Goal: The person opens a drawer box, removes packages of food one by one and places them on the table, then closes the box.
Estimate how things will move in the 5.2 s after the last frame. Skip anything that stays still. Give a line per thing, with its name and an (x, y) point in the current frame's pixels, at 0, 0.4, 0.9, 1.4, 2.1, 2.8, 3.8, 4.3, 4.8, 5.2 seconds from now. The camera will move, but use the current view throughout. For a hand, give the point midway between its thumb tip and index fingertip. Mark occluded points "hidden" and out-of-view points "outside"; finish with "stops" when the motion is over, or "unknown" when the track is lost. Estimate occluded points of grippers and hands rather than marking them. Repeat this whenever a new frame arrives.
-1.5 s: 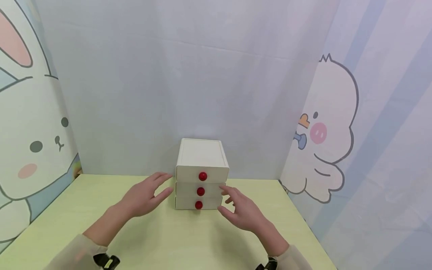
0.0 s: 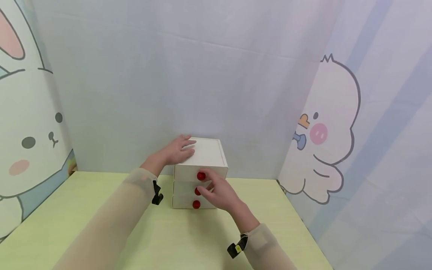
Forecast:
white top drawer with red knob: (201, 174) (201, 174) (201, 174) (201, 174) (201, 174) (201, 174) (201, 178) (201, 180) (201, 182) (202, 184)
right hand: (197, 181) (196, 180) (195, 179) (195, 179) (196, 180) (196, 181) (196, 186) (196, 188) (196, 191) (196, 192)

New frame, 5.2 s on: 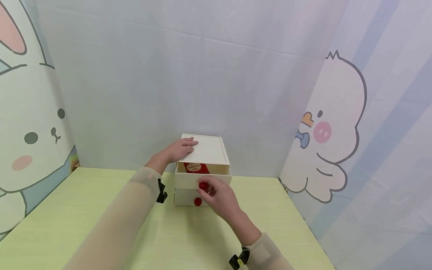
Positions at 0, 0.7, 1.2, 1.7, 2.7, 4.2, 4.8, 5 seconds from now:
white top drawer with red knob: (203, 181) (203, 184) (203, 185) (203, 188) (204, 192) (204, 198) (204, 202) (204, 203)
right hand: (198, 190) (198, 192) (198, 194) (198, 197) (198, 201) (199, 209) (199, 212) (199, 214)

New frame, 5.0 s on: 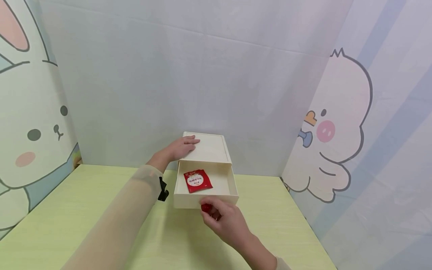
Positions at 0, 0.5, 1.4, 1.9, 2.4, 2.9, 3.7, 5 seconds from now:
white top drawer with red knob: (205, 202) (205, 205) (205, 213) (204, 216) stops
red food packet: (197, 181) (197, 181) (197, 181) (197, 181) (197, 181) (197, 181) (197, 181) (194, 191)
right hand: (201, 213) (201, 216) (200, 225) (198, 231) (198, 232) (197, 235) (204, 180) (196, 192)

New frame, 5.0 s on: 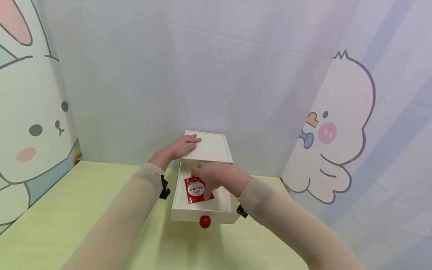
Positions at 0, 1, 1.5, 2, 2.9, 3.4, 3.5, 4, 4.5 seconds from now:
red food packet: (198, 190) (207, 188) (210, 182) (220, 160) (239, 150) (247, 153) (247, 155) (245, 171) (241, 182)
right hand: (197, 191) (211, 185) (214, 178) (227, 160) (247, 152) (255, 154) (255, 157) (252, 172) (247, 183)

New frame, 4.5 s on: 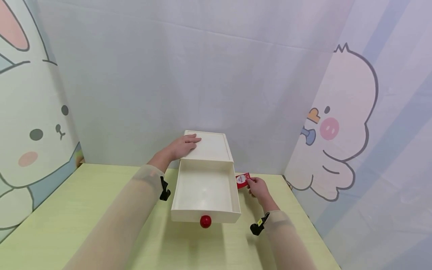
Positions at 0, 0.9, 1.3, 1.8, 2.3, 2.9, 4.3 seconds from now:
right hand: (249, 182) (247, 186) (247, 186) (244, 182) (244, 185) (238, 206) (203, 236)

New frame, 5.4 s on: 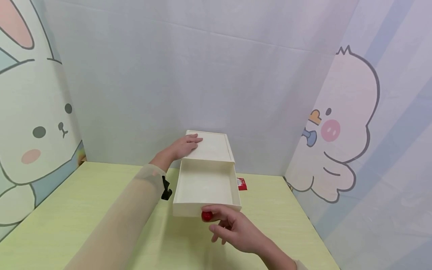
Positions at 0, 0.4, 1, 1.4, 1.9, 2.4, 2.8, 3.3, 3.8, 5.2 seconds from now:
white top drawer with red knob: (207, 211) (207, 206) (207, 201) (207, 197) (207, 193) (207, 188) (207, 184) (207, 179) (207, 175) (207, 168)
right hand: (205, 224) (205, 217) (204, 210) (204, 205) (204, 200) (204, 194) (204, 190) (204, 184) (204, 179) (204, 171)

